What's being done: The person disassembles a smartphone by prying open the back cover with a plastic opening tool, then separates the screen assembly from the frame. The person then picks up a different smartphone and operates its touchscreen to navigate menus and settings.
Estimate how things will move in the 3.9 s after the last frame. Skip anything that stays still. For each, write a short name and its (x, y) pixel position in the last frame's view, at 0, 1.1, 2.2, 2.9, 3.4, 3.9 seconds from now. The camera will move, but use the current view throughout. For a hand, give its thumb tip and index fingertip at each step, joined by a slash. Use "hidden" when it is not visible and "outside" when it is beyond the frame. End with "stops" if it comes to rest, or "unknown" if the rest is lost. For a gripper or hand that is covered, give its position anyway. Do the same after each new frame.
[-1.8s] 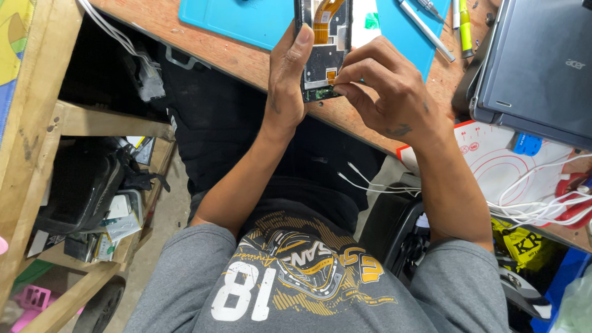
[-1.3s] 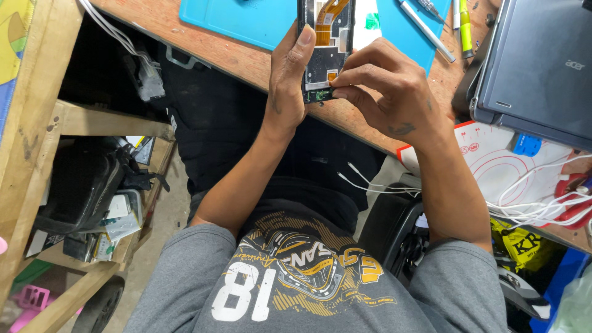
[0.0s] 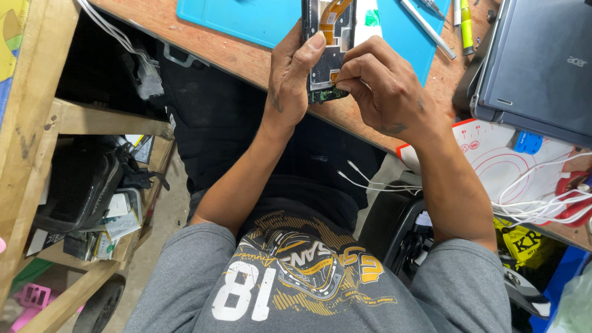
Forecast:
left hand: (315, 42)/(337, 34) (315, 45)/(339, 29) (304, 38)/(330, 25) stops
right hand: (337, 81)/(347, 76) (340, 80)/(348, 73) (352, 78)/(353, 66) (337, 81)/(341, 73) (348, 68)/(350, 60) (341, 75)/(343, 62)

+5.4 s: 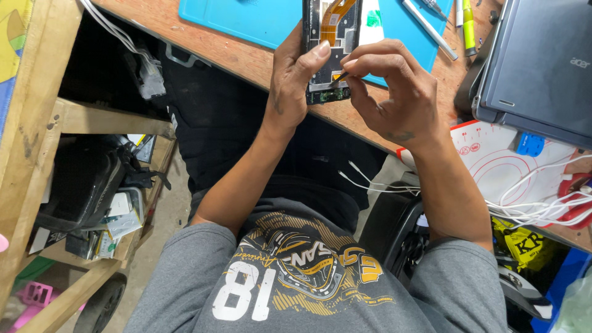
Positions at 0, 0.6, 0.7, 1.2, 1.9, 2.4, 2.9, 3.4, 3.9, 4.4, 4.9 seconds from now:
black smartphone screen assembly with orange flex cables: (331, 43) (337, 39) (335, 38) (337, 39) (335, 42) (325, 38) (324, 36) (323, 37) (330, 39) (340, 33) (337, 30)
left hand: (321, 52)/(337, 22) (331, 81)/(336, 17) (333, 80)/(336, 12) (336, 77)/(334, 7) (332, 78)/(334, 15) (320, 57)/(333, 8) (320, 53)/(331, 10) (318, 47)/(334, 10) (287, 37)/(332, 26) (333, 56)/outside (342, 63)/outside
right hand: (347, 75)/(354, 64) (356, 57)/(363, 51) (356, 57)/(365, 52) (354, 60)/(357, 54) (351, 67)/(359, 56) (358, 73)/(358, 60) (359, 80)/(358, 63) (356, 76)/(356, 67) (332, 88)/(354, 51) (331, 100)/(353, 40) (342, 100)/(350, 48)

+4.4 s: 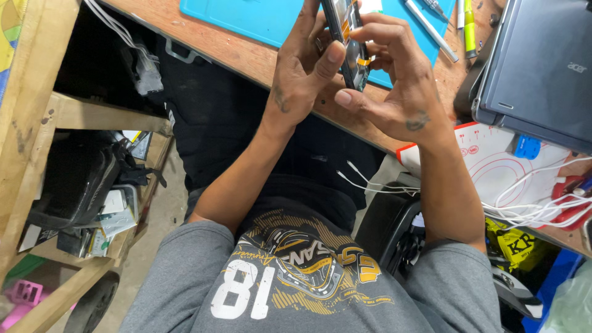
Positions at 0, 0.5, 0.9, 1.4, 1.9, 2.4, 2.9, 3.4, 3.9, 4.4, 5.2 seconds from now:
black smartphone screen assembly with orange flex cables: (346, 32) (343, 30) (345, 27) (364, 38) (337, 45) (340, 48) (336, 62) (329, 51) (326, 56) (330, 62) (334, 63)
black and orange opener pry tool: hidden hidden hidden hidden hidden hidden outside outside outside outside (464, 12)
left hand: (339, 55)/outside (348, 63)/outside (352, 59)/outside (291, 23)/(332, 22) (268, 6)/outside outside/(374, 1) outside/(367, 14) outside/(361, 3) (286, 5)/(356, 10) (293, 7)/(363, 13) (297, 0)/(363, 12)
right hand: (335, 99)/(359, 40) (346, 101)/(356, 48) (351, 98)/(360, 49) (415, 94)/(374, 37) (394, 78)/(340, 62) (401, 89)/(358, 86) (392, 81)/(393, 65) (444, 2)/outside outside outside (416, 25)/(418, 11)

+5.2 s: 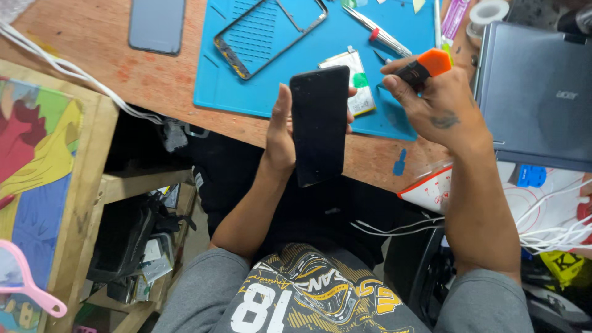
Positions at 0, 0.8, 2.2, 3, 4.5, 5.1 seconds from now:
black smartphone screen assembly with orange flex cables: (320, 125) (330, 132) (334, 146) (333, 140) (337, 143) (356, 142)
black and orange opener pry tool: (418, 70) (442, 65) (427, 72) (429, 64) (419, 72) (419, 85)
left hand: (281, 89)/(339, 80) (306, 97)/(355, 99) (316, 111)/(355, 126) (313, 96)/(359, 104) (319, 103)/(360, 117) (339, 122)/(350, 152)
right hand: (387, 78)/(388, 67) (386, 85)/(389, 69) (401, 108)/(392, 96) (385, 84)/(386, 69) (381, 91)/(385, 77) (398, 119)/(389, 102)

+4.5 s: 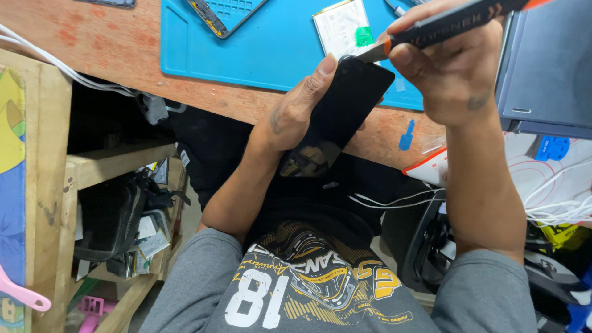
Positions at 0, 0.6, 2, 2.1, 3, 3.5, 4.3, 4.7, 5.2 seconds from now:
black smartphone screen assembly with orange flex cables: (338, 116) (359, 114) (361, 125) (360, 125) (409, 102) (376, 102) (376, 98) (378, 98) (372, 100)
black and orange opener pry tool: (449, 26) (452, 43) (488, 83) (491, 80) (567, 143) (539, 154) (546, 136) (541, 136) (545, 131)
left hand: (318, 65)/(365, 83) (341, 91)/(351, 125) (357, 117)/(355, 137) (356, 113)/(348, 135) (400, 128)/(428, 66) (362, 121)/(367, 51) (362, 108)/(377, 85) (359, 105)/(364, 93) (354, 105)/(357, 89)
right hand: (394, 51)/(400, 33) (415, 88)/(406, 65) (415, 119)/(416, 83) (409, 114)/(414, 82) (470, 136)/(508, 98) (415, 132)/(444, 100) (410, 127)/(443, 90) (409, 125)/(439, 91) (424, 120)/(442, 87)

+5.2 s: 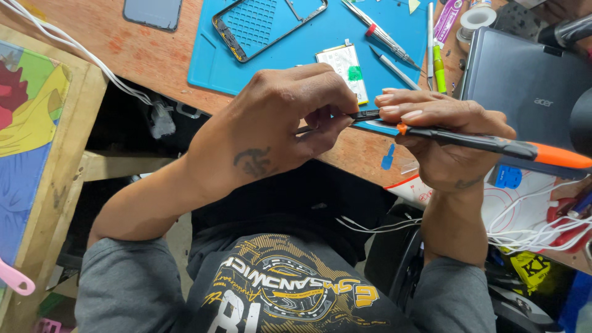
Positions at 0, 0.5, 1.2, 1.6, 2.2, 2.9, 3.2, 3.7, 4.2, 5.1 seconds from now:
black smartphone screen assembly with orange flex cables: (359, 117) (367, 122) (386, 123) (388, 115) (389, 116) (383, 118) (386, 119) (362, 128) (358, 131) (354, 128)
black and orange opener pry tool: (486, 143) (488, 163) (517, 128) (521, 116) (525, 115) (506, 108) (512, 116) (494, 92) (485, 81) (480, 102)
left hand: (345, 121)/(347, 108) (356, 128)/(350, 117) (369, 138)/(379, 111) (400, 149)/(390, 81) (396, 158)/(407, 79) (398, 161)/(398, 83) (395, 160)/(403, 84) (368, 167)/(406, 98) (366, 172)/(404, 103) (363, 165)/(391, 96)
right hand: (399, 134)/(411, 111) (397, 138)/(418, 117) (419, 132)/(445, 105) (460, 118)/(471, 93) (468, 107)/(465, 94) (466, 99)/(460, 88) (455, 105)/(457, 94) (438, 104)/(438, 96) (436, 100)/(434, 101) (417, 120)/(433, 97)

